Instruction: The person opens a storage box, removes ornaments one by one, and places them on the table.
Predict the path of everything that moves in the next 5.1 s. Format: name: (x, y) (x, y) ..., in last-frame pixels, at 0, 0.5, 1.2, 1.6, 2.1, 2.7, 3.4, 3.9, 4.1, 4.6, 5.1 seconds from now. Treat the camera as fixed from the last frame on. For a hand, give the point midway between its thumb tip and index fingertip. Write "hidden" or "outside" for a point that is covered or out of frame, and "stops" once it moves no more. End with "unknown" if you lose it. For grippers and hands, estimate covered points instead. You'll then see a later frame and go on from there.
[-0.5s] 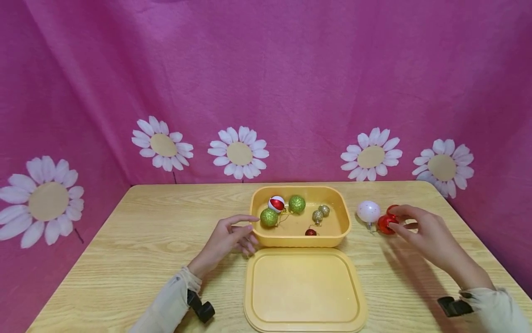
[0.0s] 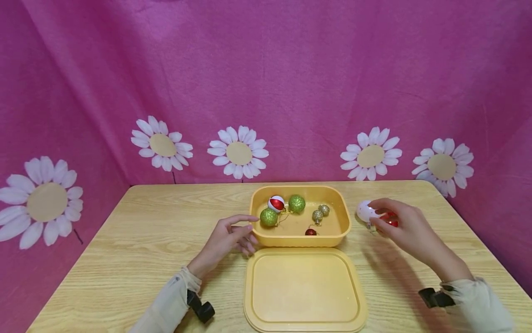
green glitter ball ornament: (297, 204) (297, 204) (297, 204) (297, 204) (297, 204) (294, 212) (295, 206) (298, 206) (303, 208) (316, 213) (333, 217)
right hand: (367, 212) (348, 205) (320, 199) (307, 197) (300, 201) (295, 208) (296, 205) (300, 205) (304, 206) (317, 211) (334, 214)

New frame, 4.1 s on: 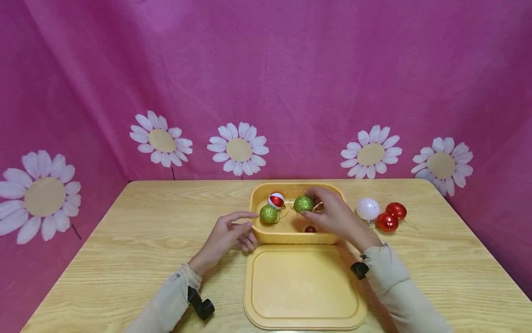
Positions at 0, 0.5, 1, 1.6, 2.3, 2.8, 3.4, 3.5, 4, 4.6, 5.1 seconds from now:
green glitter ball ornament: (303, 205) (317, 210) (333, 215) (355, 210) (369, 225) (367, 227) (363, 226) stops
right hand: (304, 204) (317, 208) (334, 212) (354, 209) (367, 222) (367, 224) (370, 222) (369, 221) (369, 214) (353, 211) (326, 206)

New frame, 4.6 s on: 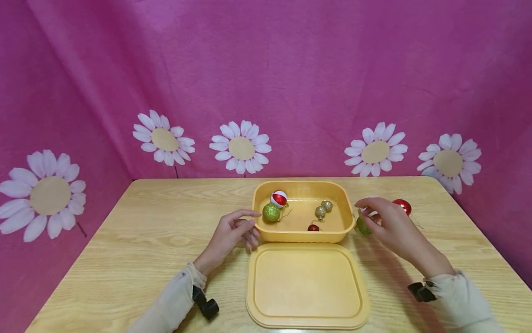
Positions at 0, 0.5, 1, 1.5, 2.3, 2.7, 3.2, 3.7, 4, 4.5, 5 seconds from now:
green glitter ball ornament: (271, 213) (271, 213) (271, 213) (272, 214) (270, 224) (273, 222) (275, 221) (274, 217) (274, 214) (293, 206) (325, 207)
left hand: (261, 215) (256, 206) (263, 211) stops
right hand: (356, 210) (329, 205) (300, 206) (275, 209) (274, 221) (275, 216) (276, 215) (276, 212) (276, 210) (294, 202) (326, 202)

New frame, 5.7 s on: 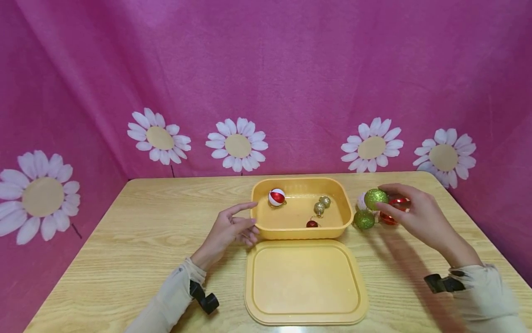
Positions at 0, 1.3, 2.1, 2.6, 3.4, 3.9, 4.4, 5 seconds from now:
green glitter ball ornament: (376, 200) (384, 225) stops
right hand: (374, 198) (384, 219) (389, 210) (384, 209) (340, 204) (313, 197) (290, 193) (277, 196)

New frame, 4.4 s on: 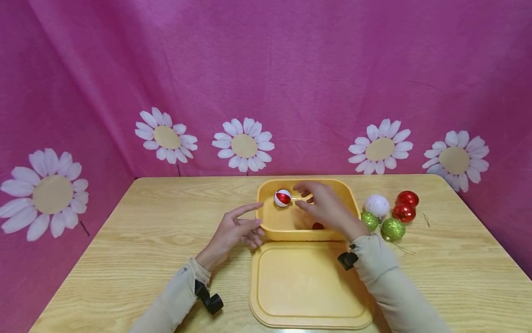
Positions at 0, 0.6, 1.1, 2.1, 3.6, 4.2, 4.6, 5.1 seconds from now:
red and white ball ornament: (283, 198) (283, 198) (289, 207) (286, 199) (327, 206) (362, 209) (407, 210) (414, 228)
right hand: (296, 194) (283, 197) (286, 206) (285, 197) (324, 203) (358, 206) (398, 208) (408, 226)

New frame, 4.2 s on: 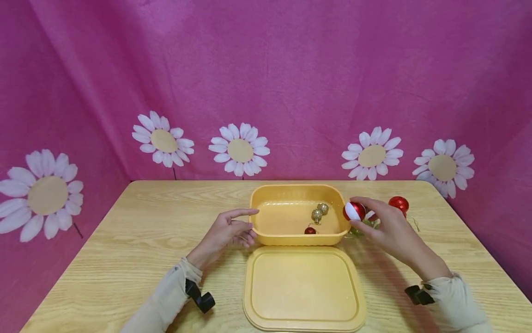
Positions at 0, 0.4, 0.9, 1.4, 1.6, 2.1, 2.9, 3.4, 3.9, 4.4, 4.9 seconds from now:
red and white ball ornament: (354, 212) (397, 213) (404, 231) (399, 234) stops
right hand: (350, 210) (388, 212) (399, 229) (396, 230) (397, 230) (398, 224) (381, 219) (358, 210) (333, 208) (317, 212) (305, 223)

